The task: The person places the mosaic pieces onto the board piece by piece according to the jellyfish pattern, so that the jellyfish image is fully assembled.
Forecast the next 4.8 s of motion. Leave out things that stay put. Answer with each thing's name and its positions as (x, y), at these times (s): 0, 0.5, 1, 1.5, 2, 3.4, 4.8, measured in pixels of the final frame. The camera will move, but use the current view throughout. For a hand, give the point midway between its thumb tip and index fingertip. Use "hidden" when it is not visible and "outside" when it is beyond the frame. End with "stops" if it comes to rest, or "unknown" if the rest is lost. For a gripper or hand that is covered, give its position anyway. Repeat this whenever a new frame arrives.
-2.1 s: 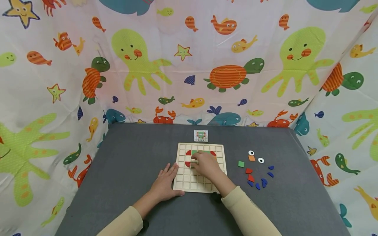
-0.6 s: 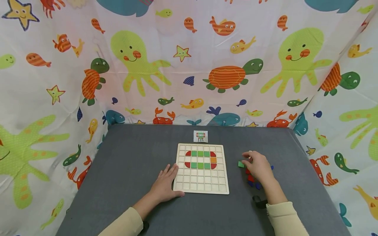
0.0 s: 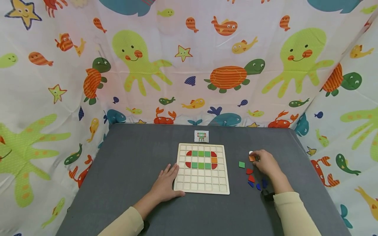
orange square tile: (252, 159) (251, 161) (246, 156) (228, 154) (213, 155) (189, 159) (188, 159)
right hand: (252, 158) (251, 161) (247, 156) (230, 155) (214, 155) (190, 158) (217, 149)

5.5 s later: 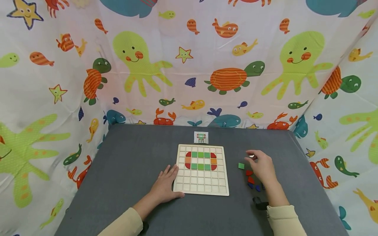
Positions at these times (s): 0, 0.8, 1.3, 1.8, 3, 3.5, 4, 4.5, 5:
round white eye tile: (261, 162) (261, 163) (260, 162) (250, 157) (222, 155) (213, 157) (208, 161) stops
right hand: (246, 155) (261, 163) (260, 163) (250, 157) (223, 155) (214, 157) (208, 160) (207, 160) (218, 155)

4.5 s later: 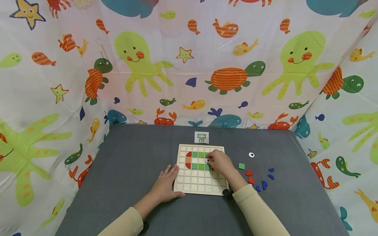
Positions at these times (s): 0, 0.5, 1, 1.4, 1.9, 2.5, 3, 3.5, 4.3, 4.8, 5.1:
round white eye tile: (252, 155) (252, 155) (252, 155) (252, 155) (251, 155) (247, 152) (236, 149) (223, 149) (203, 154) (195, 158) (194, 159)
right hand: (207, 160) (218, 155) (234, 152) (247, 151) (250, 155) (247, 152) (236, 149) (222, 150) (202, 154) (195, 158) (195, 160)

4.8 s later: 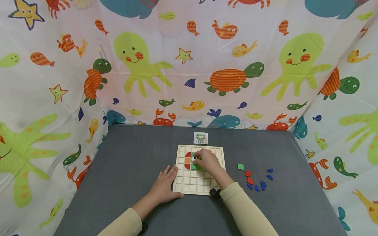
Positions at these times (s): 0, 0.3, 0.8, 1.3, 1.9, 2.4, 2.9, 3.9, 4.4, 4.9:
green square tile: (240, 167) (240, 167) (240, 167) (240, 167) (240, 166) (240, 166) (237, 164) (213, 164) (204, 169) (200, 174)
right hand: (194, 158) (194, 160) (195, 159) (209, 156) (232, 160) (241, 164) (238, 164) (213, 165) (204, 170) (201, 174)

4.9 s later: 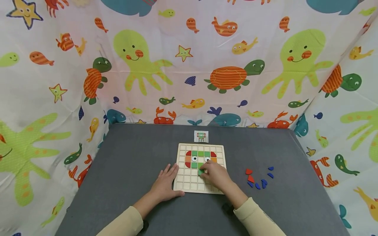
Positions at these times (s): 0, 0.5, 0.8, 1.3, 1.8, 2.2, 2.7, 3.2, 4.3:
red quarter-circle tile: (249, 172) (249, 172) (249, 172) hidden hidden hidden (249, 171) (244, 168) (211, 170)
right hand: (201, 172) (201, 172) (206, 169) (224, 165) (237, 166) (246, 168) (248, 171) (244, 168) (211, 171)

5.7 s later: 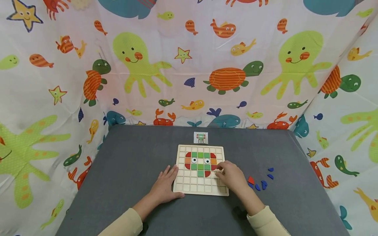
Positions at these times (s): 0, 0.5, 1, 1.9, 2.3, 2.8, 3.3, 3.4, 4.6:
red quarter-circle tile: (251, 180) (251, 181) (251, 181) (247, 177) (246, 177) (244, 173) (228, 169) (225, 170) (194, 172)
right hand: (217, 172) (240, 175) (252, 182) (246, 175) (247, 176) (244, 173) (229, 171) (226, 170) (196, 174)

